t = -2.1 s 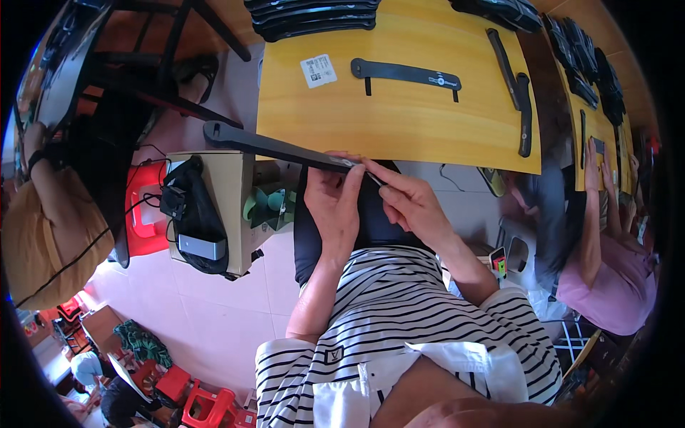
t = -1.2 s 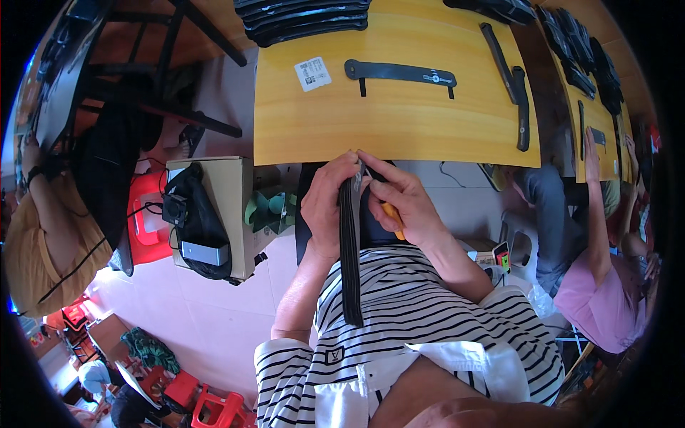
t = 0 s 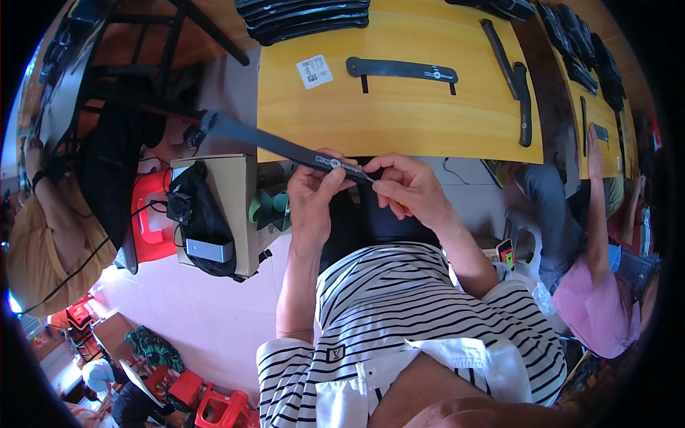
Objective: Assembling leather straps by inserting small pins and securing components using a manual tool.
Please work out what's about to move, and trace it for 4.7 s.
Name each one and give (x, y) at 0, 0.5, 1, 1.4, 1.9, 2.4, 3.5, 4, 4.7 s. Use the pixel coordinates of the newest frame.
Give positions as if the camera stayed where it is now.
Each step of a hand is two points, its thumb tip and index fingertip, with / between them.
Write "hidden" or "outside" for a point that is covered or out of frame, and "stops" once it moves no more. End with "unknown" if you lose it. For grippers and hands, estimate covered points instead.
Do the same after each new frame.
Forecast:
bundle of black straps: (291, 150) (318, 150) (318, 151) (321, 155) (327, 138) (331, 138) (340, 175) (291, 94) (291, 94)
small orange-handled screwdriver: (394, 200) (392, 201) (390, 203) (389, 204) (392, 198) (383, 190) (581, 80) (568, 92) (479, 142)
black strap with white logo: hidden hidden hidden hidden hidden hidden (585, 45) (515, 75) (400, 141)
left hand: (339, 167)/(338, 155) (341, 171)/(352, 165) (340, 173)/(353, 165) (347, 172)/(356, 180) (362, 190)/(367, 194) (350, 198)/(352, 209) (305, 239)/(314, 256) (291, 155)/(308, 184) (370, 121)/(389, 123)
right hand: (379, 182)/(366, 166) (375, 192)/(364, 176) (376, 194)/(360, 178) (376, 190)/(363, 184) (373, 184)/(360, 181) (365, 191)/(367, 184) (603, 46)/(604, 64) (549, 85)/(543, 88) (457, 154)/(455, 145)

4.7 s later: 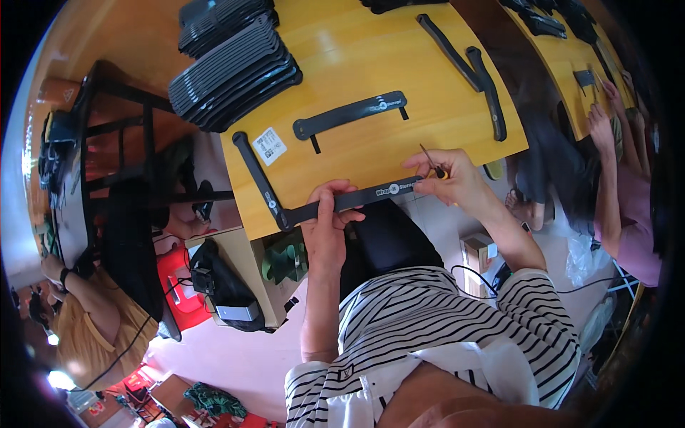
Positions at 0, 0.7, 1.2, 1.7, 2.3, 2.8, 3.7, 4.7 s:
small orange-handled screwdriver: (438, 169) (430, 104) (425, 105) (427, 104) (424, 104) (425, 103) (427, 104) (420, 93)
black strap with white logo: (355, 198) (355, 124) (353, 117) stops
left hand: (322, 190)/(342, 182) (295, 149)/(297, 145) (297, 140)/(296, 141) (297, 138)/(296, 140) (295, 140)/(293, 141) (297, 139)/(296, 141) (300, 138)/(299, 141) (303, 131)/(298, 135)
right hand: (417, 190)/(413, 180) (411, 113)/(413, 115) (409, 111)/(412, 115) (408, 110)/(412, 114) (405, 109)/(411, 113) (407, 109)/(413, 112) (411, 109)/(414, 115) (407, 101)/(413, 106)

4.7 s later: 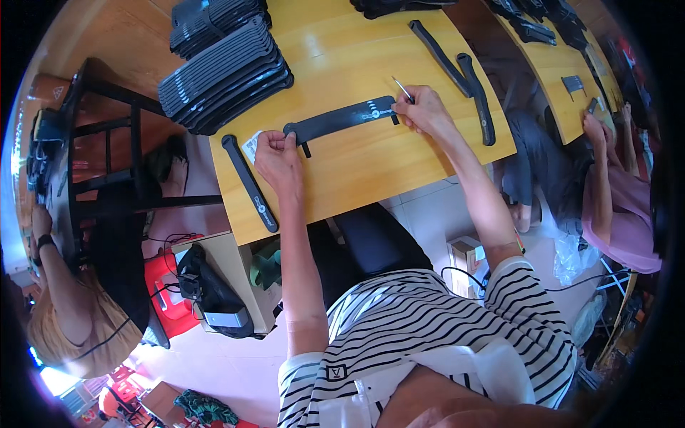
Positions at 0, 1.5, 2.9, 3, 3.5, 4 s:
bundle of black straps: (248, 184) (248, 184) (267, 234) (265, 236) (258, 237) (252, 244)
small orange-handled screwdriver: (409, 97) (397, 118) (364, 249) (368, 258) (342, 250) (342, 250)
black strap with white logo: (345, 122) (332, 129) stops
left hand: (292, 134)/(287, 138) (326, 148)/(284, 131) (291, 239)/(302, 229) (290, 240)/(300, 230) (295, 239)/(296, 229) (300, 242)/(292, 230)
right hand: (396, 105)/(402, 110) (390, 122)/(385, 103) (346, 228)/(324, 226) (347, 239)/(325, 227) (344, 254)/(322, 226) (343, 252)/(323, 227)

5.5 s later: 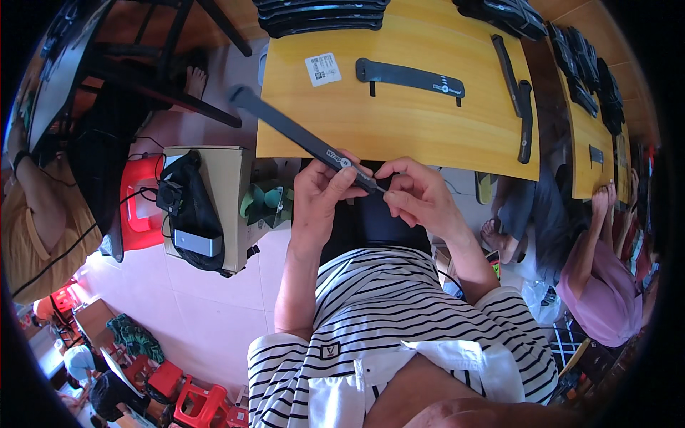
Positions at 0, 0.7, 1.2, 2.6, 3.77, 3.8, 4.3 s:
bundle of black straps: (305, 139) (312, 143) (315, 154) (371, 179) (456, 169) (460, 168) (380, 188)
small orange-handled screwdriver: (390, 195) (380, 198) hidden hidden (505, 162) (512, 150) (590, 93)
black strap with white logo: hidden hidden hidden hidden (472, 160) (478, 155) (581, 64)
left hand: (349, 168)/(354, 158) (344, 171)/(357, 167) (349, 178)/(353, 182) (372, 235)/(360, 252) (414, 215)/(396, 236) (415, 218)/(396, 240) (328, 250)/(323, 265)
right hand: (389, 194)/(378, 173) (379, 203)/(362, 183) (374, 195)/(358, 184) (381, 246)/(393, 238) (511, 101)/(517, 121) (522, 90)/(527, 109) (608, 62)/(612, 86)

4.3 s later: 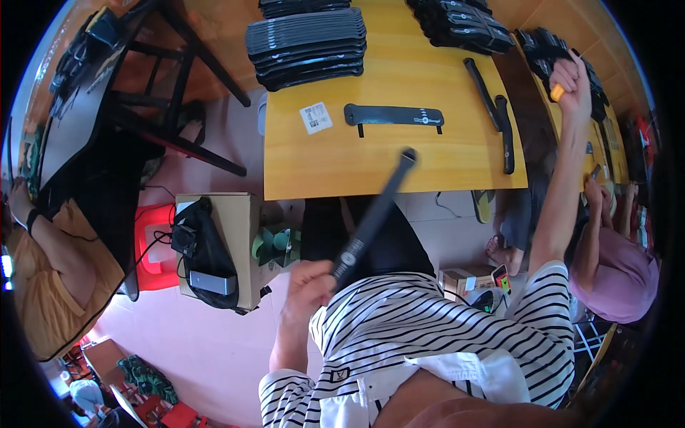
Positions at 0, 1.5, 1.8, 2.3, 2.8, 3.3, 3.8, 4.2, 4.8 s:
bundle of black straps: (372, 219) (296, 139) stops
small orange-handled screwdriver: (558, 90) (466, 153) (461, 130) (457, 125) stops
black strap with white logo: (544, 64) (396, 156) (395, 135) (392, 127) (397, 123) (393, 127) stops
left hand: (332, 276)/(328, 291) (352, 151)/(351, 144) (346, 131)/(347, 130) (347, 123)/(342, 126) unknown
right hand: (569, 52)/(577, 75) (447, 156)/(446, 154) (445, 133)/(446, 136) (441, 128)/(444, 133) stops

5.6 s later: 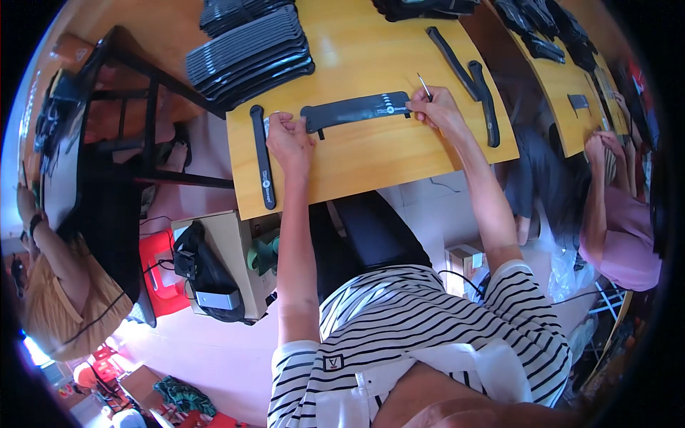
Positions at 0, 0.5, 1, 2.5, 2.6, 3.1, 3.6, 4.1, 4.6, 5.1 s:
bundle of black straps: (262, 157) (263, 147) (282, 189) (272, 202) (269, 202) (267, 221) (270, 225) (266, 213) (279, 185) (284, 194)
small orange-handled screwdriver: (428, 94) (441, 149) (353, 225) stops
left hand: (306, 119)/(296, 118) (273, 177)/(255, 172) (317, 206)/(309, 200) (313, 209)/(319, 196) (312, 210)/(318, 196) (321, 207)/(316, 199) (325, 205)/(322, 200) (323, 204)/(320, 199) (328, 208)/(329, 204) (332, 224)/(329, 223)
right hand: (408, 105)/(415, 105) (425, 127)/(424, 130) (335, 229)/(331, 215) (360, 228)/(337, 200) (360, 228)/(337, 200) (359, 226)/(337, 199) (355, 223)/(337, 201) (353, 221)/(337, 204) (355, 225)/(336, 214) (351, 224)/(331, 214)

